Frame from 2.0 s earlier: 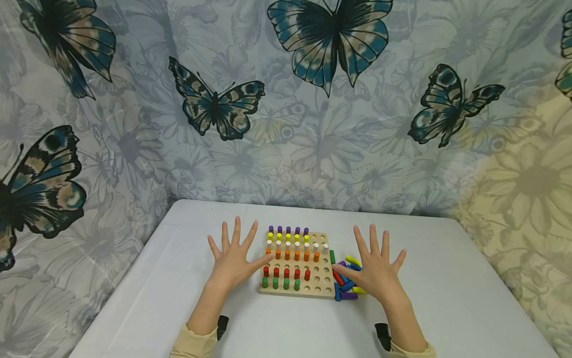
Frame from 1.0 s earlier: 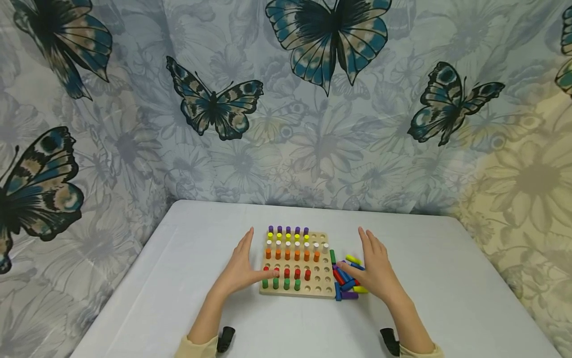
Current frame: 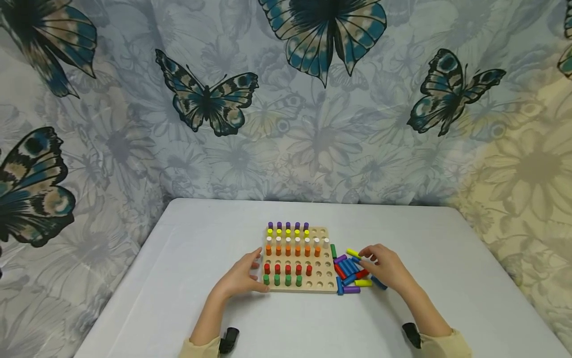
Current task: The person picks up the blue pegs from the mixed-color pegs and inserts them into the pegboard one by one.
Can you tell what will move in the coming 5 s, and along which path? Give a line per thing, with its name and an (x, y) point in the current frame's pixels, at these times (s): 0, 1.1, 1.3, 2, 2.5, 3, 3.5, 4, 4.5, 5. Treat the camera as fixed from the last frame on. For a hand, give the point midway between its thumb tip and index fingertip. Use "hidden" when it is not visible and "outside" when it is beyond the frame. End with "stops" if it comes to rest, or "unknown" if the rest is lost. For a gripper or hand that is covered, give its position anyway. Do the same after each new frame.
blue peg: (357, 264) (358, 259) (356, 258) (335, 251) (315, 251) (299, 251) (286, 253) (275, 253) (270, 256) (269, 255)
right hand: (369, 260) (366, 263) (365, 262) (344, 256) (322, 254) (306, 254) (292, 254) (282, 256) (276, 258) (276, 258)

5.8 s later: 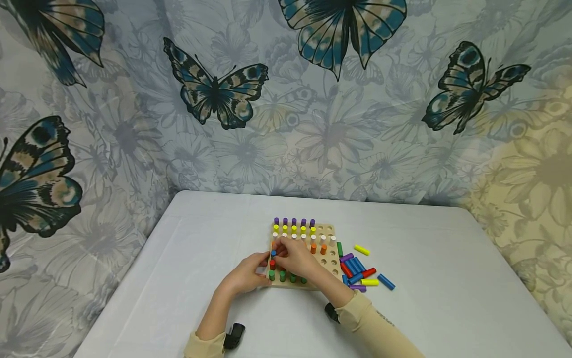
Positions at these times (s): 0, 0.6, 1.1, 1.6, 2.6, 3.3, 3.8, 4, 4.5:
right hand: (281, 256) (295, 253) (316, 253) (339, 259) (386, 268) (390, 281) stops

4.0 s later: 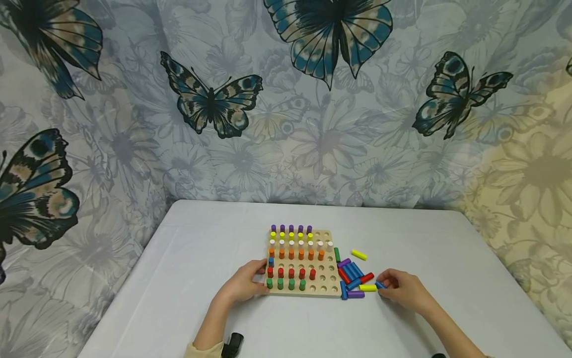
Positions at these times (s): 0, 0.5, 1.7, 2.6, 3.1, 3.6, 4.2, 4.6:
blue peg: (381, 285) (378, 282) (342, 258) (313, 253) (297, 256) (286, 258) (282, 259) (281, 260)
right hand: (387, 288) (386, 284) (350, 261) (319, 254) (303, 257) (293, 260) (289, 262) (288, 262)

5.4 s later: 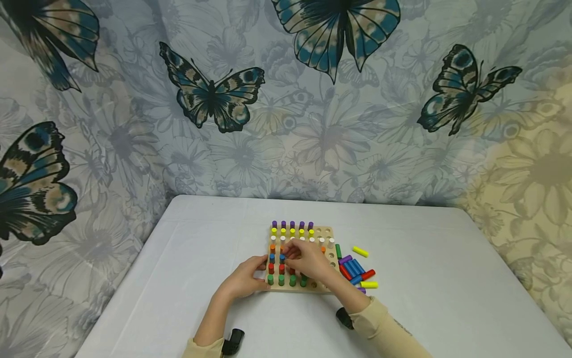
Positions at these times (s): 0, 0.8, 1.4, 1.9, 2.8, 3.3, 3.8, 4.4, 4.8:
right hand: (292, 259) (311, 255) (331, 254) (349, 255) (364, 261) stops

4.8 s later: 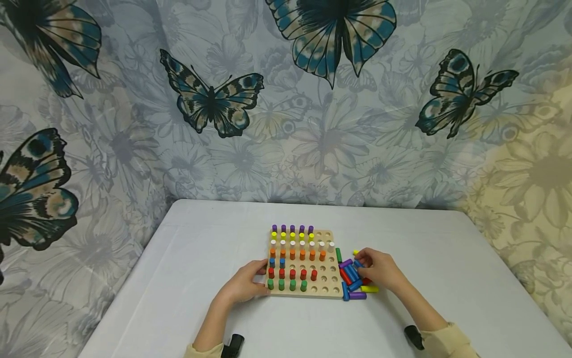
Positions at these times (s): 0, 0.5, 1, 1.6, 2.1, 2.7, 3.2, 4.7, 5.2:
blue peg: (357, 265) (357, 262) (351, 259) (341, 255) (325, 257) (309, 258) (300, 260) (293, 261) (293, 262)
right hand: (365, 267) (363, 264) (358, 261) (346, 257) (331, 257) (315, 259) (306, 261) (298, 262) (298, 264)

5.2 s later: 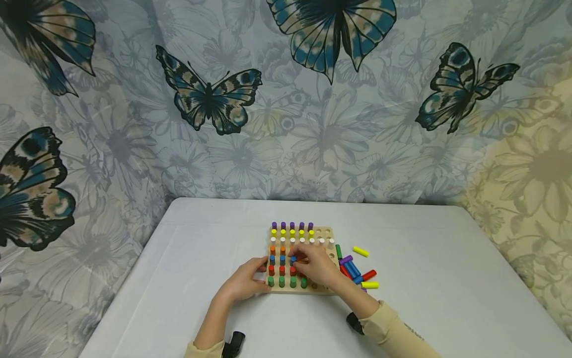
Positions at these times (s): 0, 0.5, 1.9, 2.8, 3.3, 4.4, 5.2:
right hand: (299, 262) (302, 260) (351, 259) (362, 261) (362, 266) stops

